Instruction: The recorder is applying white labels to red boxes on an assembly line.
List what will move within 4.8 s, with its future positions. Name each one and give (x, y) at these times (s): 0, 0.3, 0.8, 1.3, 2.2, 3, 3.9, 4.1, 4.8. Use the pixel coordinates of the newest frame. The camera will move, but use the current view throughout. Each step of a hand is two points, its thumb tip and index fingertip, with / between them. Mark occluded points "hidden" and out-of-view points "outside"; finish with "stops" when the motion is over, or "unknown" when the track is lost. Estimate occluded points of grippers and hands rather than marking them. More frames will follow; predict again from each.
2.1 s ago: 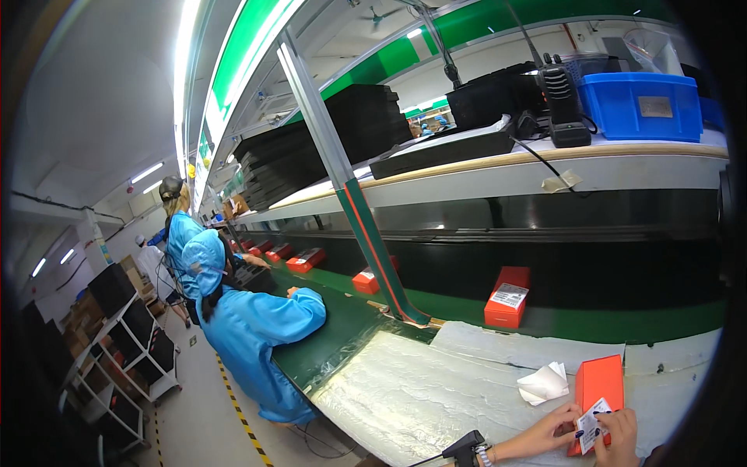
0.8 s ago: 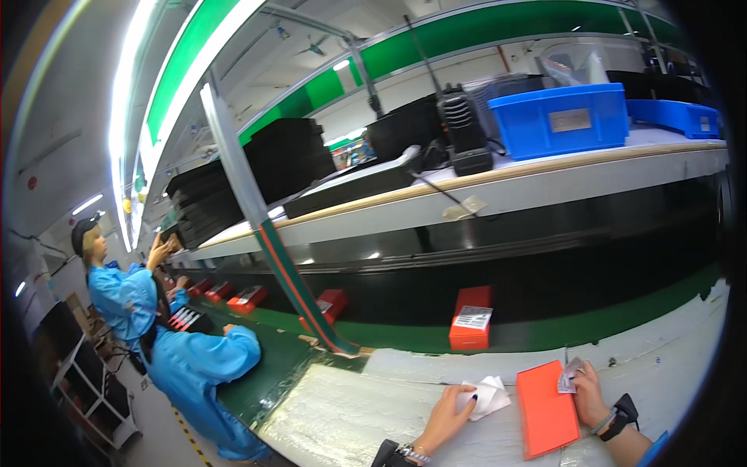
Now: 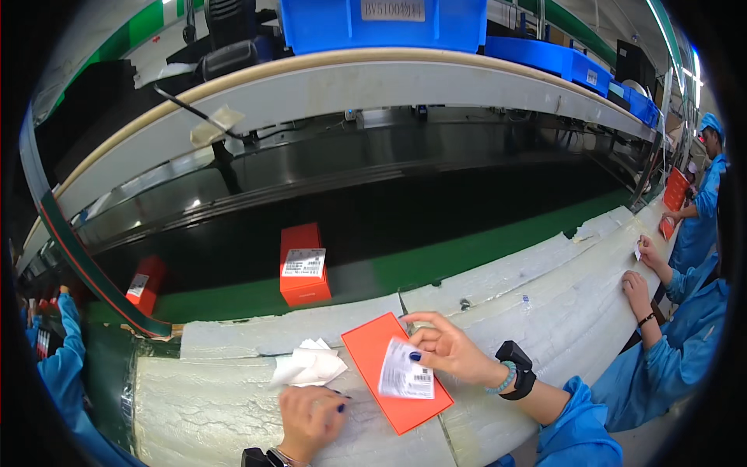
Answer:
red box: (303, 265) (303, 265) (303, 265) (303, 265) (303, 265) (385, 336) (394, 373) stops
white barcode label: (406, 371) (408, 396) (405, 397) (404, 399) (575, 274) (575, 274) hidden hidden hidden
white barcode label: (303, 263) (303, 263) (303, 263) (303, 263) (303, 263) (398, 337) (349, 417) (354, 413) (401, 410)
white backing paper: hidden hidden hidden hidden hidden hidden (353, 415) (314, 401) (311, 376)
left hand: (337, 406)/(341, 401) (386, 421)/(380, 418) (395, 429)/(381, 427) (396, 428)/(381, 427) (358, 401)/(358, 410) (359, 397)/(364, 406) (352, 408)/(362, 402) (285, 384)/(294, 384) (304, 381)/(304, 364)
right hand: (415, 360)/(402, 319) (409, 380)/(389, 355) (411, 382)/(390, 363) (406, 381)/(385, 364) (461, 281)/(456, 254) (402, 365)/(409, 319) (384, 426)/(351, 412) (419, 412)/(387, 408) (419, 384)/(390, 356)

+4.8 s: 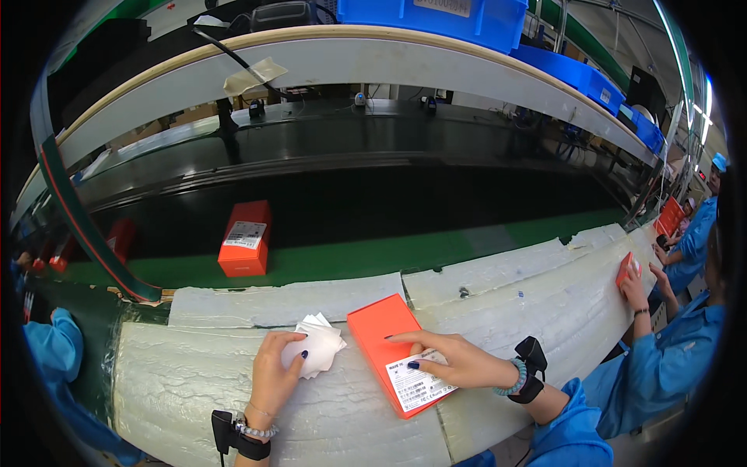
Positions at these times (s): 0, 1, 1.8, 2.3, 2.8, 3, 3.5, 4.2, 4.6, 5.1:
red box: (397, 353) (397, 353) (397, 353) (533, 284) (620, 304) stops
red box: (245, 238) (245, 238) (245, 238) (245, 238) (335, 229) (346, 224) (375, 338) (392, 357) stops
white barcode label: (420, 381) (414, 382) (413, 384) (554, 301) (578, 287) hidden hidden hidden hidden hidden
white barcode label: (245, 235) (245, 235) (245, 235) (245, 235) (337, 226) (348, 224) (371, 350) (376, 391) (366, 409) (374, 414)
white backing paper: (308, 351) (301, 334) hidden hidden hidden hidden hidden hidden hidden hidden
left hand: (299, 356)/(301, 339) (340, 387)/(351, 378) (373, 408)/(390, 400) (368, 401)/(384, 394) (359, 390)/(374, 380) (360, 389)/(373, 376) (358, 379)/(360, 367) (378, 394)/(378, 383) (378, 405)/(386, 392) (378, 415)/(389, 405)
right hand: (420, 365)/(393, 334) (412, 369)/(389, 348) (385, 395)/(371, 373) (511, 296)/(501, 280) (339, 265)/(351, 225) (342, 253)/(359, 226) (396, 382)/(400, 339) (416, 393)/(393, 373) (400, 392)/(358, 382) (392, 393)/(352, 394)

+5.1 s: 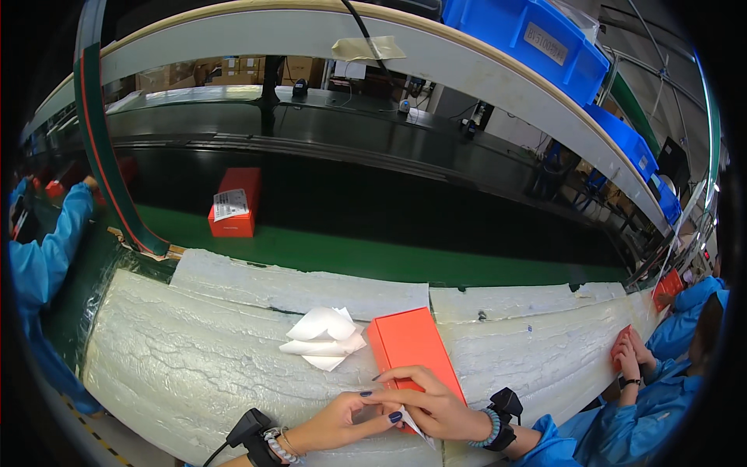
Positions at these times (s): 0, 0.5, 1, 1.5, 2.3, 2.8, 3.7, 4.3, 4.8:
red box: (236, 202) (236, 202) (236, 202) (236, 202) (236, 202) (236, 202) (236, 202) (398, 226) (465, 362)
white barcode label: (411, 420) (400, 404) (464, 386) (474, 399) (460, 394) (443, 401) hidden hidden hidden
white barcode label: (230, 204) (230, 204) (230, 204) (230, 204) (230, 204) (230, 204) (230, 204) (416, 229) (572, 407)
white backing paper: (409, 420) (371, 402) (318, 327) (336, 325) hidden hidden hidden hidden hidden
left hand: (391, 422)/(403, 413) (356, 385)/(363, 381) (299, 323)/(300, 310) (339, 363)/(337, 348) (385, 438)/(409, 421) (383, 425)/(406, 411) (381, 377)/(386, 369) (377, 371)/(375, 362) (383, 382)/(389, 377)
right hand: (407, 402)/(371, 397) (428, 406)/(406, 404) (468, 381)/(461, 362) (441, 377)/(424, 341) (432, 383)/(412, 357) (428, 393)/(409, 370) (478, 295)/(480, 270) (378, 245)/(395, 223) (425, 387)/(444, 349)

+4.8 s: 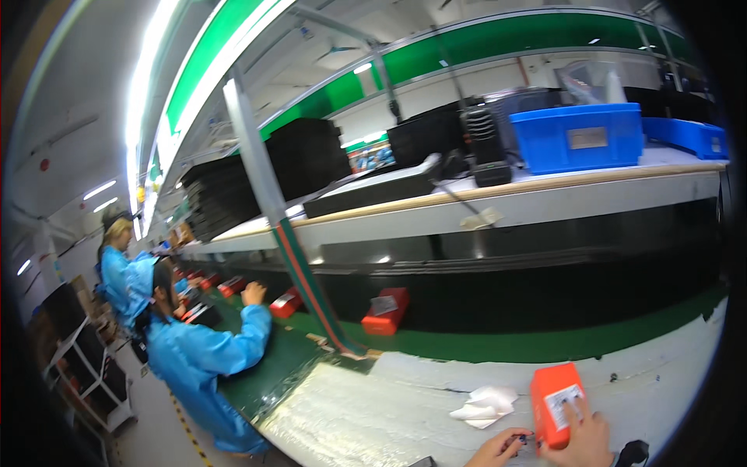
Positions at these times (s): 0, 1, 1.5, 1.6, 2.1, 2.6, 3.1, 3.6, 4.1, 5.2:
red box: (559, 403) (554, 417) (554, 417) (554, 417) (554, 417) (554, 417) (554, 417) (554, 417) (572, 411) hidden
white barcode label: (565, 405) (537, 452) (586, 382) (588, 375) (568, 415) (562, 414) (556, 417) (541, 415) hidden hidden
white backing paper: hidden (521, 465) (473, 403) (483, 394) (491, 407) hidden hidden hidden hidden hidden
left hand: (522, 440)/(528, 437) (516, 455)/(527, 444) (459, 387)/(468, 389) (465, 385)/(475, 387) (478, 410)/(478, 400) outside/(531, 461) outside/(533, 462) (520, 465)/(535, 450) outside unknown
right hand: (551, 439)/(572, 408) (530, 455)/(518, 436) (592, 418)/(592, 407) (601, 408)/(598, 393) (556, 431)/(547, 408) (557, 430)/(547, 410) (554, 436)/(545, 415) (566, 418)/(561, 394) (553, 439)/(549, 426) (575, 355)/(569, 331)

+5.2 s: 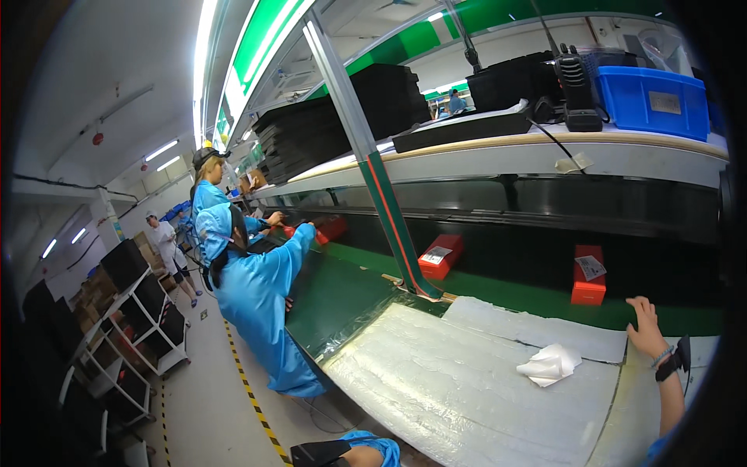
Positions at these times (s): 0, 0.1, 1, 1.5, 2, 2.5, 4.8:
red box: (588, 276) (588, 276) (616, 297) (613, 380) stops
white barcode label: (591, 267) (591, 267) (617, 288) (608, 388) (594, 407) (580, 413) (612, 401)
white backing paper: hidden hidden hidden hidden hidden (572, 417) (554, 355)
left hand: outside outside (536, 444)/(544, 445) (570, 395)/(575, 401) (572, 414)/(575, 411) (568, 412)/(576, 404) (561, 444)/(586, 428)
right hand: (631, 331)/(631, 304) (615, 316)/(622, 283) (606, 319)/(626, 294) (574, 437)/(600, 401) (598, 421)/(595, 397) (578, 406)/(565, 388) (610, 397)/(606, 372)

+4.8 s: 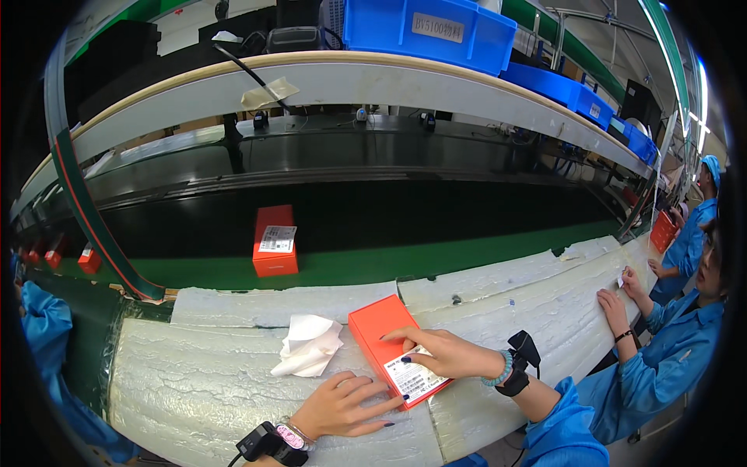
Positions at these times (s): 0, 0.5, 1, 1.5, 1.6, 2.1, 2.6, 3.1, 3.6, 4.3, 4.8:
red box: (398, 349) (398, 349) (466, 326) (650, 305) stops
red box: (275, 241) (275, 241) (275, 241) (275, 241) (275, 241) (353, 238) (391, 339) (393, 326) stops
white barcode label: (416, 374) (398, 381) hidden hidden hidden hidden hidden hidden hidden hidden hidden
white barcode label: (277, 239) (277, 239) (277, 239) (277, 239) (277, 239) (363, 236) (440, 361) hidden hidden (465, 358) (431, 327)
pile of white backing papers: (308, 346) (308, 346) (320, 340) (314, 333) (313, 330) (309, 326) (302, 342) hidden hidden (302, 346) (302, 346)
white backing paper: hidden hidden hidden hidden hidden hidden hidden hidden hidden (270, 358) (294, 343)
left hand: (385, 420)/(402, 398) (362, 392)/(371, 378) (337, 371)/(319, 331) (314, 357)/(304, 325) (311, 353)/(300, 323) (305, 348)/(314, 329) (310, 355)/(309, 348) (362, 386)/(366, 368) (404, 399)/(414, 381) (268, 350)/(261, 324) (286, 355)/(287, 342)
right hand: (411, 358)/(388, 334) (399, 366)/(382, 343) (449, 337)/(440, 328) (413, 289)/(405, 266) (368, 281)/(370, 249) (335, 265)/(357, 239) (382, 367)/(396, 326) (386, 379)/(367, 350) (360, 390)/(339, 371) (427, 366)/(421, 355) (410, 330)/(388, 303)

